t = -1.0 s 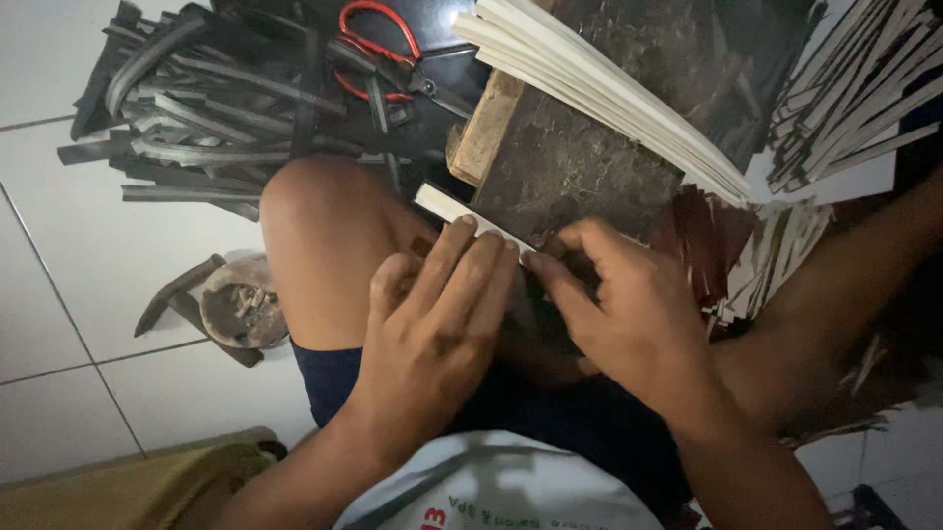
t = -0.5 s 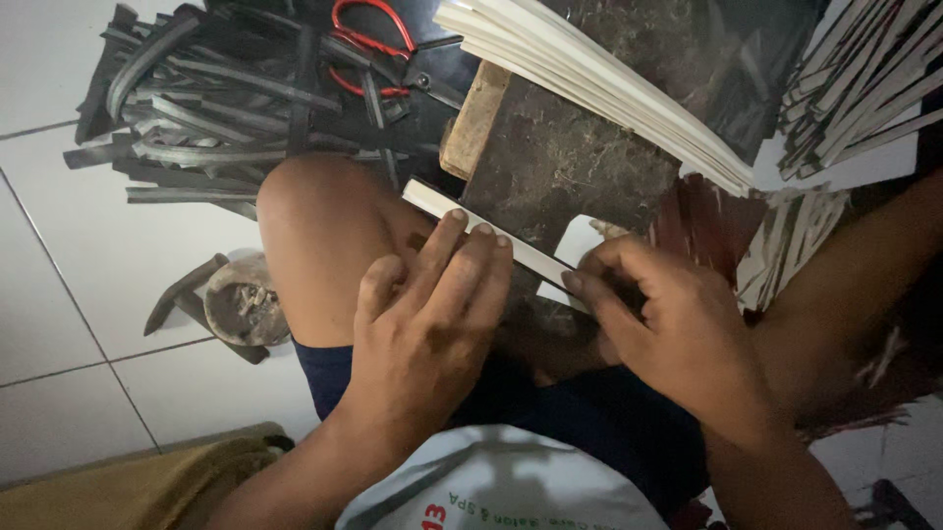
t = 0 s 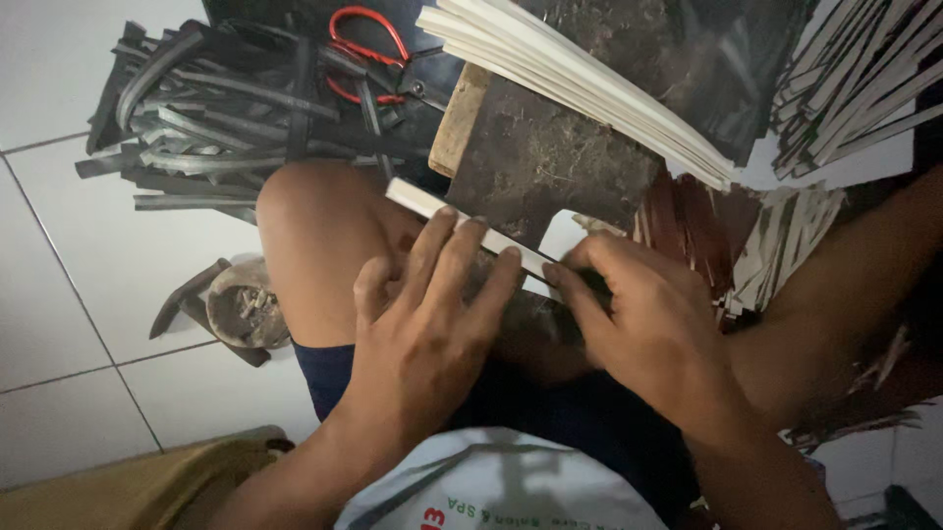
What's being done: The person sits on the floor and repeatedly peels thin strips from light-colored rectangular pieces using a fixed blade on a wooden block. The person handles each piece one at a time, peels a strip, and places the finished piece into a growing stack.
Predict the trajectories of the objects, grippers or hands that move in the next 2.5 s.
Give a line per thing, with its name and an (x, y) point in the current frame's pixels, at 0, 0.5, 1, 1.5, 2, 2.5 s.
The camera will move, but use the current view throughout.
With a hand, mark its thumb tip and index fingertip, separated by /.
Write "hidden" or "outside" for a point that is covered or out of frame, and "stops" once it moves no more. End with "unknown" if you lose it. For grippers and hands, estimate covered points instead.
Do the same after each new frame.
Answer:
cream strip with black edge: (497, 243) (477, 229) (478, 231) (465, 228) (454, 224) (456, 225)
left hand: (474, 303)/(504, 252) (475, 297)/(496, 240) (488, 301)/(525, 257) (521, 331)/(560, 275) (510, 318)/(531, 264) (525, 330)/(547, 272)
right hand: (550, 277)/(571, 271) (560, 280)/(580, 266) (588, 286)/(594, 277) (568, 280)/(580, 260) (598, 288)/(600, 279) (603, 289)/(607, 277)

